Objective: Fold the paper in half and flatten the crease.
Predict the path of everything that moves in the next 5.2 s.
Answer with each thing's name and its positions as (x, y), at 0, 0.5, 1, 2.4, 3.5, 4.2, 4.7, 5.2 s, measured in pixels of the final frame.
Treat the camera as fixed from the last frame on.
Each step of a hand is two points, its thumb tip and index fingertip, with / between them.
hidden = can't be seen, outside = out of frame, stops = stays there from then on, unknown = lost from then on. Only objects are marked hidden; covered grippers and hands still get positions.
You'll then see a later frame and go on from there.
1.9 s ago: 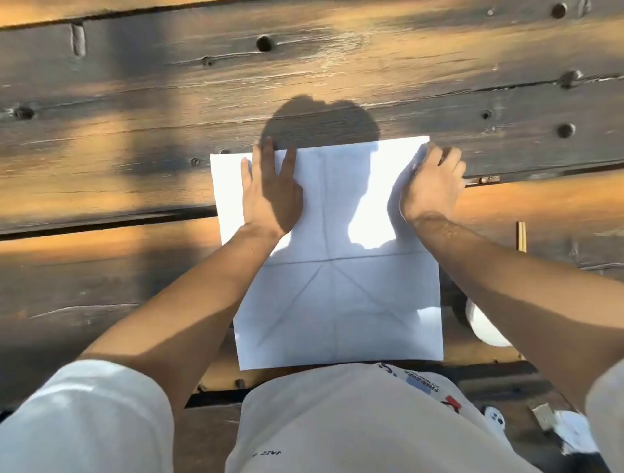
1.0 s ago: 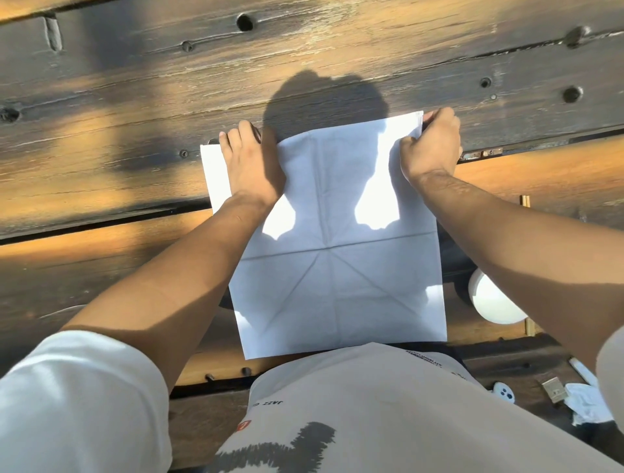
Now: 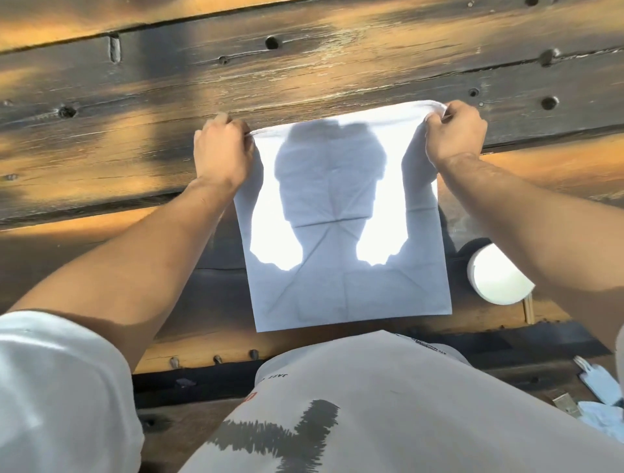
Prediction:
left hand: (243, 132)/(240, 131) (255, 115)/(253, 116) (297, 152)/(287, 127) (309, 264)/(291, 228) (315, 188)/(306, 158) (293, 193)/(280, 163) (306, 245)/(298, 216) (299, 239)/(283, 211)
right hand: (439, 112)/(436, 124) (427, 105)/(424, 115) (385, 135)/(392, 123) (371, 240)/(382, 206) (332, 181)/(336, 149) (371, 188)/(385, 155) (377, 232)/(382, 203) (376, 220)/(377, 197)

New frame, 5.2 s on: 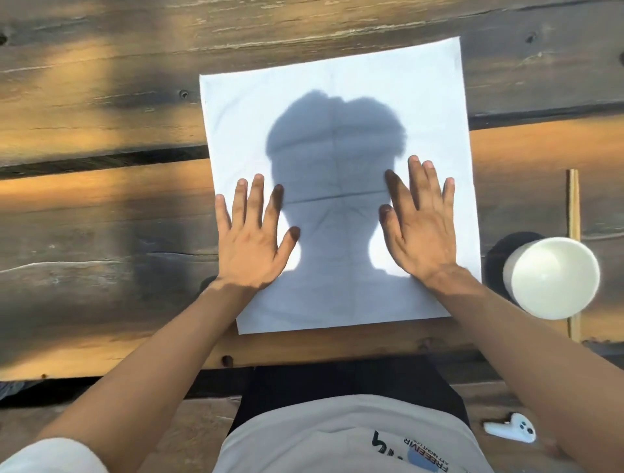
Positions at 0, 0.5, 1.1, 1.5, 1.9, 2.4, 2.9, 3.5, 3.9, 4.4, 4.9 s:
white square paper napkin: (342, 193) (344, 196) (343, 198) (343, 217) (348, 260) (353, 276) (354, 270) stops
left hand: (289, 221)/(271, 185) (211, 89)/(198, 65) (207, 90)/(197, 77) (176, 130)/(189, 127) (199, 253)/(206, 243) (220, 327)/(214, 315) (237, 333)/(228, 324) (244, 334)/(235, 324) (252, 324)/(248, 329) (251, 328)/(243, 329) (249, 326)/(243, 326)
right hand: (390, 201)/(392, 171) (453, 58)/(472, 28) (468, 32)/(458, 41) (507, 136)/(491, 136) (493, 250)/(485, 236) (494, 316)/(500, 304) (484, 322)/(490, 313) (483, 320)/(493, 315) (480, 317)/(492, 317) (478, 320)/(486, 327) (469, 318)/(481, 334)

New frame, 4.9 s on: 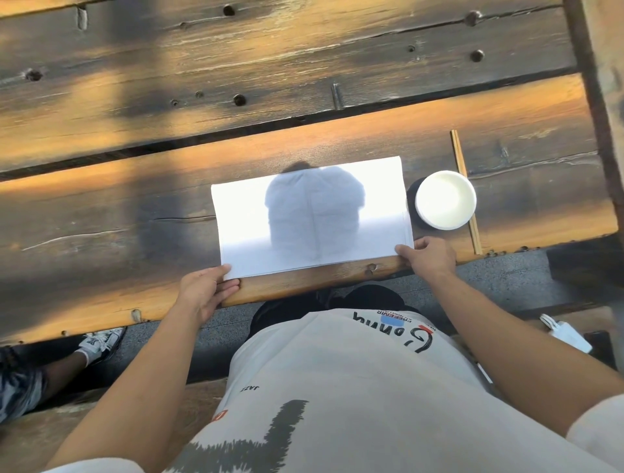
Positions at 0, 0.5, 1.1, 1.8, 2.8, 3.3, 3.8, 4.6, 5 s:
white square paper napkin: (313, 217) (316, 217) (312, 218) (282, 213) (267, 211) stops
left hand: (232, 269)/(228, 272) (235, 274)/(230, 274) (236, 268)/(233, 273) (231, 272)/(232, 274) (216, 254)/(204, 235) (245, 227)/(226, 195) (247, 228)/(224, 196) (242, 220)/(222, 188) (272, 216)/(259, 186)
right hand: (397, 243)/(408, 254) (407, 244)/(409, 256) (397, 241)/(404, 253) (238, 263)/(228, 241) (233, 218)/(226, 189) (246, 218)/(244, 191) (289, 213)/(296, 181) (283, 205)/(288, 177) (303, 203)/(306, 175)

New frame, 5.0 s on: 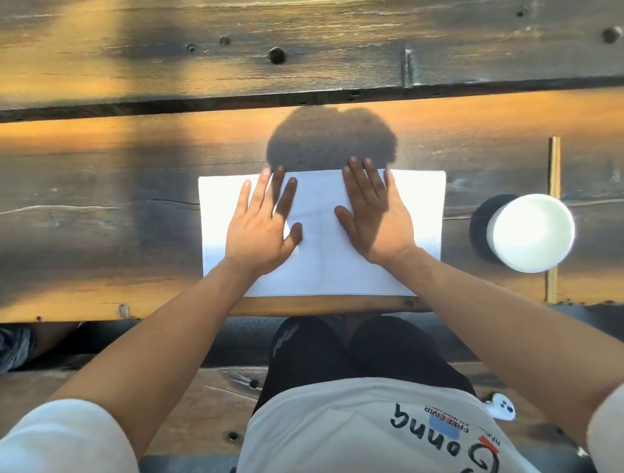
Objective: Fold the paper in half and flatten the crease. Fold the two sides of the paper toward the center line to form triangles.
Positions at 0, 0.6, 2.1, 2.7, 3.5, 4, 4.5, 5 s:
white square paper napkin: (322, 234) (322, 234) (322, 234) (322, 234) (322, 234) (286, 241) (309, 244) (333, 248)
left hand: (302, 219)/(290, 176) (347, 222)/(336, 179) (317, 227)/(301, 183) (246, 216)/(231, 179) (200, 189)/(182, 171) (195, 184)/(195, 182) (244, 257)/(248, 242) (289, 280)/(286, 273)
right hand: (343, 205)/(352, 169) (346, 201)/(360, 165) (354, 193)/(364, 155) (341, 204)/(348, 164) (315, 224)/(310, 202) (310, 228)/(304, 207) (331, 196)/(313, 177) (329, 170)/(319, 163)

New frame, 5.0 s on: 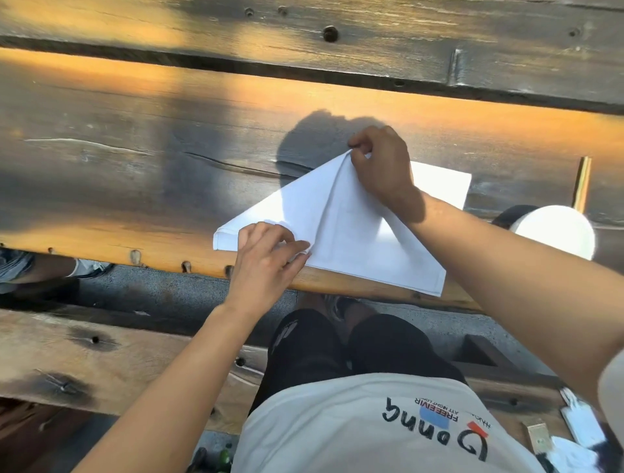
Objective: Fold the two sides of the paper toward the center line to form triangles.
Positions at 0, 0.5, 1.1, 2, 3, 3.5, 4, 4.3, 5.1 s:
left hand: (304, 250)/(303, 243) (304, 254)/(304, 242) (314, 255)/(314, 255) (317, 258)/(313, 260) (323, 215)/(323, 191) (339, 200)/(333, 164) (292, 239)/(283, 200) (262, 268)/(253, 228) (322, 240)/(308, 236)
right hand: (361, 151)/(352, 144) (362, 145)/(354, 149) (361, 146)/(355, 147) (361, 145)/(355, 148) (361, 147)/(357, 146) (347, 144)/(365, 141) (347, 145)/(364, 143) (347, 144)/(362, 143) (337, 174)/(346, 183)

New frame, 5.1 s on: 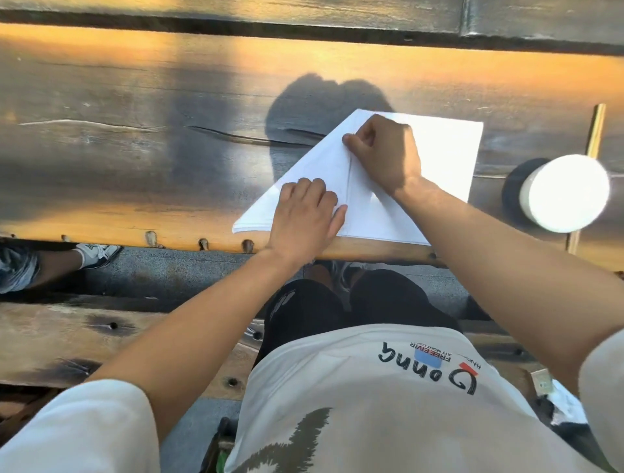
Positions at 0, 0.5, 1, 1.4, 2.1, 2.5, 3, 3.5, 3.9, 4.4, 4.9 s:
left hand: (339, 208)/(324, 205) (346, 221)/(334, 224) (342, 170)/(333, 134) (343, 179)/(334, 142) (291, 237)/(268, 193) (349, 212)/(328, 155) (263, 266)/(239, 220) (286, 257)/(264, 213) (286, 266)/(260, 217) (328, 215)/(316, 183) (344, 138)/(350, 137)
right hand: (350, 139)/(360, 147) (347, 150)/(357, 154) (353, 136)/(357, 116) (356, 148)/(362, 115) (354, 154)/(361, 112) (354, 154)/(364, 113) (355, 155)/(361, 113) (324, 210)/(328, 163) (341, 218)/(348, 166) (412, 198)/(430, 167) (460, 149)/(491, 139)

